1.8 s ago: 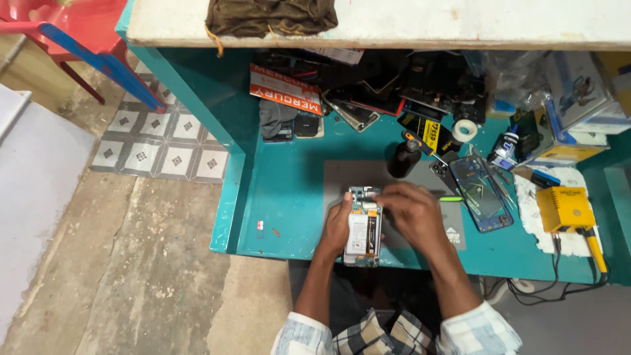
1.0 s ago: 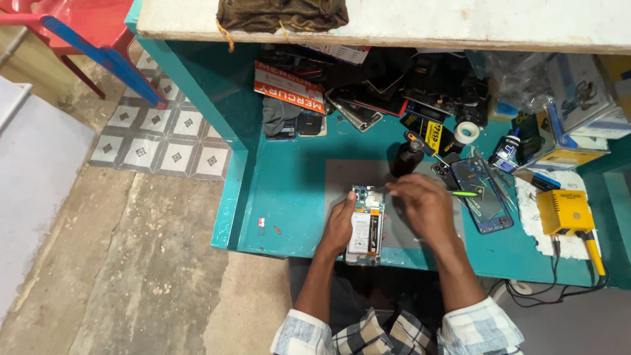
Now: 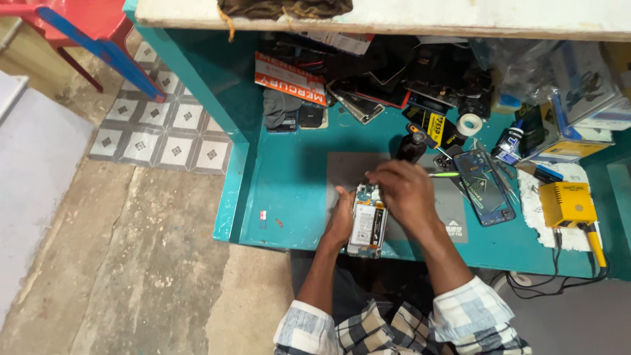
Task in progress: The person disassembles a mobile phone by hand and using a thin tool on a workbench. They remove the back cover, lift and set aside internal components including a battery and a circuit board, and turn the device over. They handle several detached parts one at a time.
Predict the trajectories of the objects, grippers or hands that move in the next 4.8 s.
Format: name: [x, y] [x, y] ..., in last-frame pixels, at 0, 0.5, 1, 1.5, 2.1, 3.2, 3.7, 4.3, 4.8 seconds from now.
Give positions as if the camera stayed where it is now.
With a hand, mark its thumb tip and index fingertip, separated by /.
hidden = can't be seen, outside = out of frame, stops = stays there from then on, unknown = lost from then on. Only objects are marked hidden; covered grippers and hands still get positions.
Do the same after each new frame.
opened smartphone with exposed battery: [368, 221] [364, 209] [352, 204] stops
green and black toothbrush: [432, 175] [436, 215] [420, 247] [425, 223] [446, 222] [434, 234] [413, 224] [416, 227] [438, 214]
left hand: [339, 188]/[372, 201] [330, 185]/[370, 184] [317, 183]/[354, 175] [315, 185]/[353, 177] [317, 184]/[354, 179] [315, 183]/[356, 179] stops
right hand: [380, 182]/[369, 174] [392, 194]/[387, 179] [397, 240]/[394, 225] [399, 231]/[390, 221] [405, 223]/[398, 216] [391, 240]/[393, 235] [377, 239]/[391, 230] [376, 240]/[390, 232] [402, 208]/[410, 208]

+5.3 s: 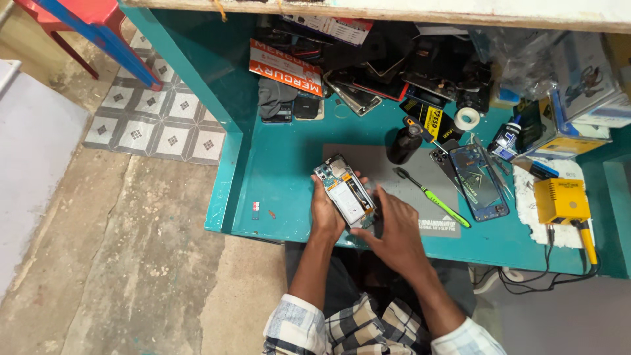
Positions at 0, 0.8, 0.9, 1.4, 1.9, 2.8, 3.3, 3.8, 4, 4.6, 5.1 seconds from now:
opened smartphone with exposed battery: [346, 191] [344, 187] [347, 186] [364, 197] [361, 199] [356, 198] stops
left hand: [310, 176]/[345, 165] [306, 178]/[338, 163] [311, 176]/[339, 162] [338, 223]/[325, 173] [331, 222]/[330, 180] [334, 220]/[331, 178] stops
right hand: [356, 227]/[381, 184] [351, 228]/[379, 177] [357, 224]/[383, 173] [388, 224]/[396, 174] [385, 224]/[383, 183] [353, 223]/[350, 191] [352, 222]/[348, 194] [352, 218]/[352, 187] [352, 218]/[353, 185] stops

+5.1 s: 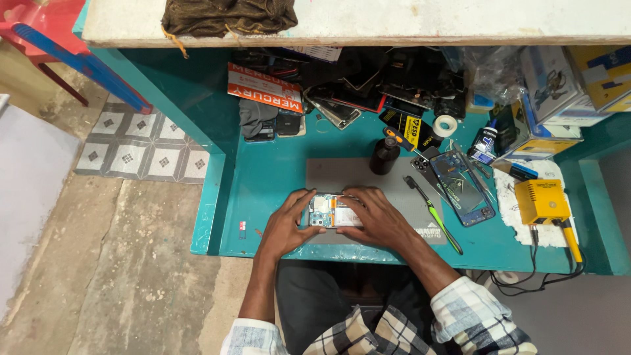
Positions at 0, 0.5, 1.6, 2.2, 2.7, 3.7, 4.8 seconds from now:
opened smartphone with exposed battery: [343, 211] [342, 211] [355, 193] [355, 195] [354, 196] [347, 211] [342, 206]
left hand: [326, 236]/[315, 191] [325, 236]/[315, 192] [365, 196]/[334, 169] [365, 193]/[333, 173] [366, 193]/[330, 174] [331, 204]/[329, 170] [335, 200]/[323, 170]
right hand: [340, 233]/[342, 197] [339, 234]/[343, 193] [371, 203]/[363, 186] [372, 203]/[363, 187] [372, 201]/[361, 189] [371, 195]/[342, 212] [359, 238]/[353, 222]

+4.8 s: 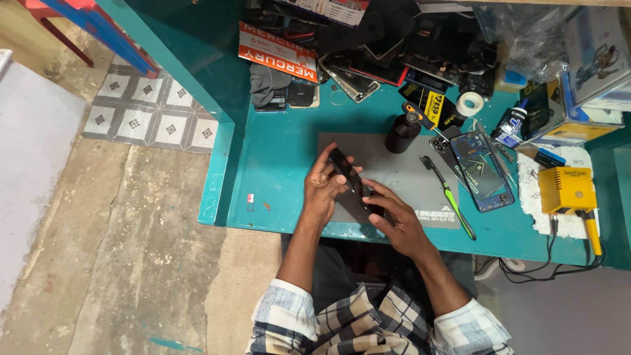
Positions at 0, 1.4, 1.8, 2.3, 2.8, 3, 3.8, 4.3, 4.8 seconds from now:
opened smartphone with exposed battery: [353, 183] [355, 187] [355, 187] [356, 188] [358, 188] [359, 188] [358, 182] [362, 180] [368, 186]
left hand: [346, 177]/[335, 144] [323, 170]/[328, 170] [322, 169]/[328, 168] [324, 171]/[329, 172] [325, 168]/[331, 168] [324, 169]/[331, 172] [324, 163]/[333, 142] [353, 184]/[358, 176] [357, 187]/[364, 179]
right hand: [370, 218]/[364, 200] [378, 211]/[367, 201] [377, 211]/[368, 198] [376, 213]/[368, 197] [379, 209]/[371, 195] [378, 210]/[371, 195] [376, 210]/[370, 194] [362, 215]/[368, 189] [386, 188]/[377, 176]

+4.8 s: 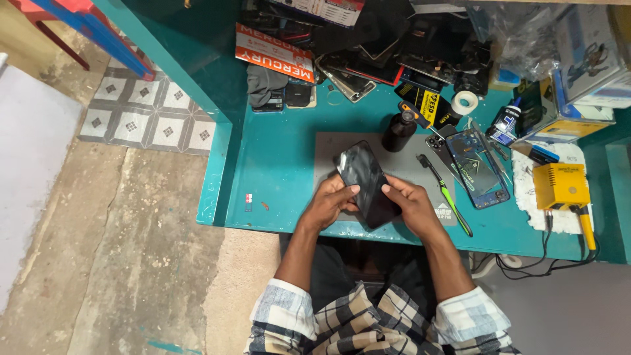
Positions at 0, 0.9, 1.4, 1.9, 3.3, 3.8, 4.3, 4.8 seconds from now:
opened smartphone with exposed battery: [367, 185] [371, 184] [363, 173] [342, 177] [337, 188] stops
left hand: [356, 186]/[362, 178] [353, 185]/[362, 175] [350, 177]/[349, 153] [306, 160]/[343, 152] [299, 163]/[353, 163] stops
right hand: [385, 187]/[375, 175] [393, 190]/[382, 183] [379, 195]/[383, 173] [344, 209]/[343, 183] [366, 214]/[374, 183] [363, 217]/[372, 184] [361, 217]/[371, 185] [359, 221]/[367, 189]

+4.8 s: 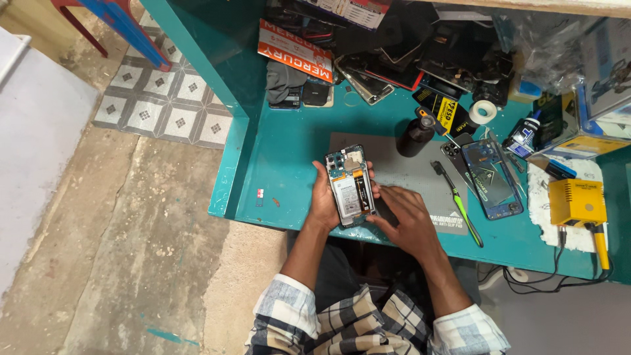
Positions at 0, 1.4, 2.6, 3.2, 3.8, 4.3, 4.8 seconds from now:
opened smartphone with exposed battery: [351, 185] [370, 181] [371, 183] [371, 181] [363, 174] stops
blue phone midframe: [492, 179] [492, 179] [492, 179] [492, 179] [492, 179] [492, 179] [491, 167]
left hand: [310, 161]/[368, 163] [342, 186]/[362, 152] [346, 187]/[359, 151] [347, 182]/[360, 157] [332, 167]/[354, 157] [332, 164]/[351, 158] [329, 162]/[347, 155]
right hand: [368, 220]/[378, 189] [390, 219]/[406, 171] [381, 218]/[398, 174] [379, 219]/[397, 174] [373, 220]/[395, 174] [370, 217]/[394, 174] [470, 182]/[500, 165]

